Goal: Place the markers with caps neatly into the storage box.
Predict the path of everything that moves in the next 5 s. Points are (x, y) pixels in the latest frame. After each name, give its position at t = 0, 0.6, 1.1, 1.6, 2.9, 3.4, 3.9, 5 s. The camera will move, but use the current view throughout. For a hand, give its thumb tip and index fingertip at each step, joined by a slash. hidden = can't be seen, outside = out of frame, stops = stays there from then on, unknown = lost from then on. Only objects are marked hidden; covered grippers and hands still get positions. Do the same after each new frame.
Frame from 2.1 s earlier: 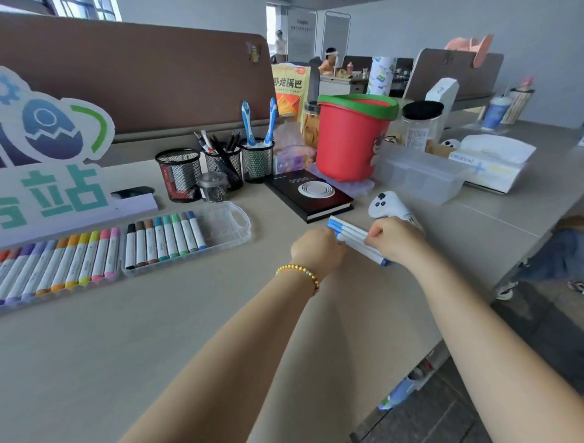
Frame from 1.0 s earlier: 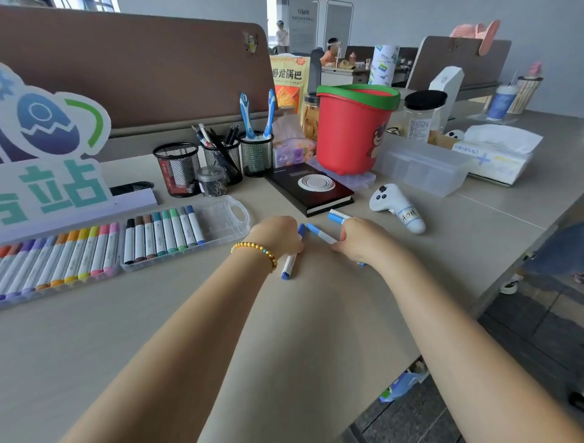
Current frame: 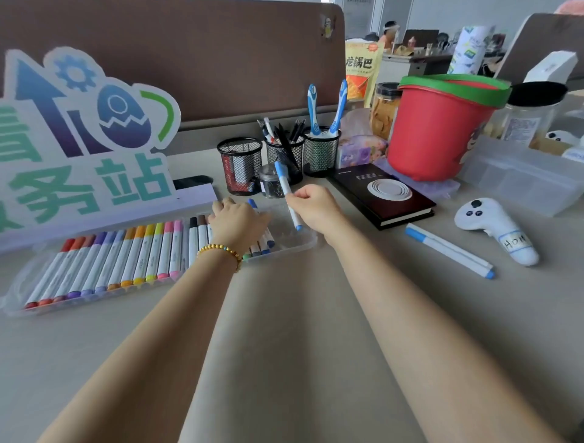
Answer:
light blue capped marker: (288, 195) (292, 193) (290, 212) (275, 225) hidden (279, 227) (279, 227) hidden
sky blue capped marker: (450, 253) (450, 253) (450, 253) (450, 253) (450, 253) (450, 253) (443, 264) (329, 225)
white capped marker: (450, 247) (450, 247) (450, 247) (450, 247) (450, 247) (450, 247) (452, 257) (383, 244)
left hand: (262, 209)/(246, 220) (273, 220)/(264, 206) (271, 224)/(266, 209) (264, 223)/(261, 206) (300, 217)/(299, 210) (405, 242)/(395, 247) (415, 240)/(397, 252) (323, 224)/(319, 241)
right hand: (287, 193)/(290, 204) (294, 190)/(296, 201) (289, 208)/(297, 216) (279, 206)/(277, 212) (376, 213)/(366, 218) (463, 242)/(453, 247) (440, 251)/(448, 257) (374, 240)/(391, 245)

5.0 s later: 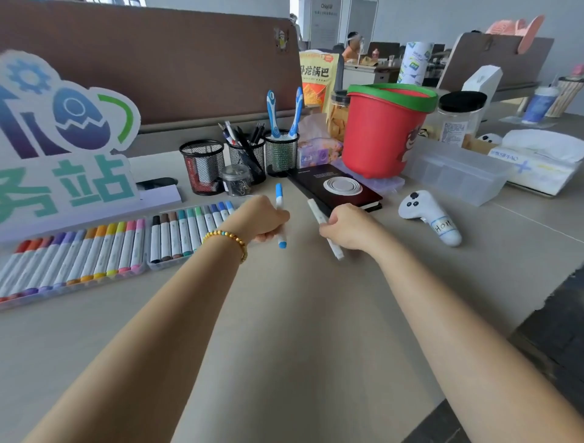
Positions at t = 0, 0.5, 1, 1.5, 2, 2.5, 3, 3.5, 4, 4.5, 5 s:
sky blue capped marker: (280, 216) (232, 212) (239, 223) (246, 223) (243, 219) stops
white capped marker: (326, 229) (268, 207) (267, 201) (267, 200) (268, 203) (261, 209) (248, 213) stops
left hand: (279, 217)/(275, 232) (235, 214)/(234, 229) (248, 214)/(241, 227) (248, 215)/(237, 223) (251, 214)/(245, 202) (243, 215)/(241, 202) (237, 217)/(234, 203) (237, 218)/(234, 204) (236, 217)/(233, 202) (235, 217)/(234, 202) (175, 219)/(181, 210)
right hand: (324, 229)/(337, 233) (267, 205)/(281, 210) (267, 198)/(274, 206) (266, 197)/(272, 204) (266, 201)/(275, 208) (262, 206)/(271, 219) (241, 203)/(259, 207) (245, 203)/(259, 209) (254, 211)/(246, 207) (254, 212)/(243, 207) (250, 218)/(254, 218)

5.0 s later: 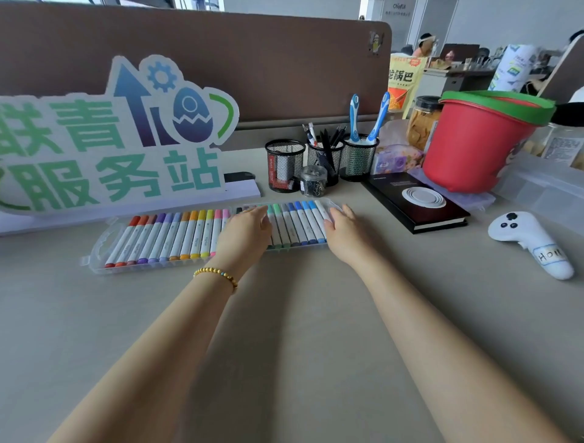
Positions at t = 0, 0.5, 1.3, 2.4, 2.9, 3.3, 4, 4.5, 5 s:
clear plastic marker case: (232, 233) (234, 231) (226, 210) (213, 197) (209, 194) (211, 194) (211, 191) (177, 186) (25, 268)
left hand: (263, 213)/(266, 204) (127, 247)/(113, 240) (125, 164)/(130, 159) (171, 147)/(181, 136) (167, 131)/(153, 108) (165, 137)/(154, 107) (163, 136)/(141, 102) (64, 173)/(53, 175) outside
right hand: (329, 220)/(330, 220) (328, 223)/(339, 215) (330, 159)/(332, 149) (231, 128)/(250, 102) (233, 133)/(232, 106) (242, 137)/(237, 110) (247, 178)/(258, 175) (231, 206)/(226, 214) (131, 236)/(115, 234)

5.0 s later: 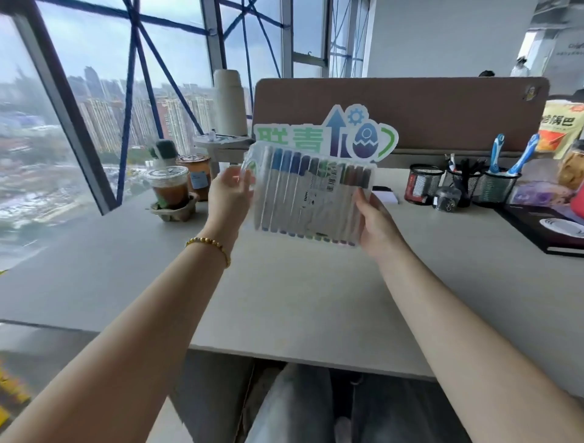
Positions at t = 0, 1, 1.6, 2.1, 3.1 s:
clear plastic marker case: (308, 195) outside hidden hidden hidden
left hand: (248, 165)/(253, 168) outside unknown
right hand: (354, 190)/(344, 189) outside unknown

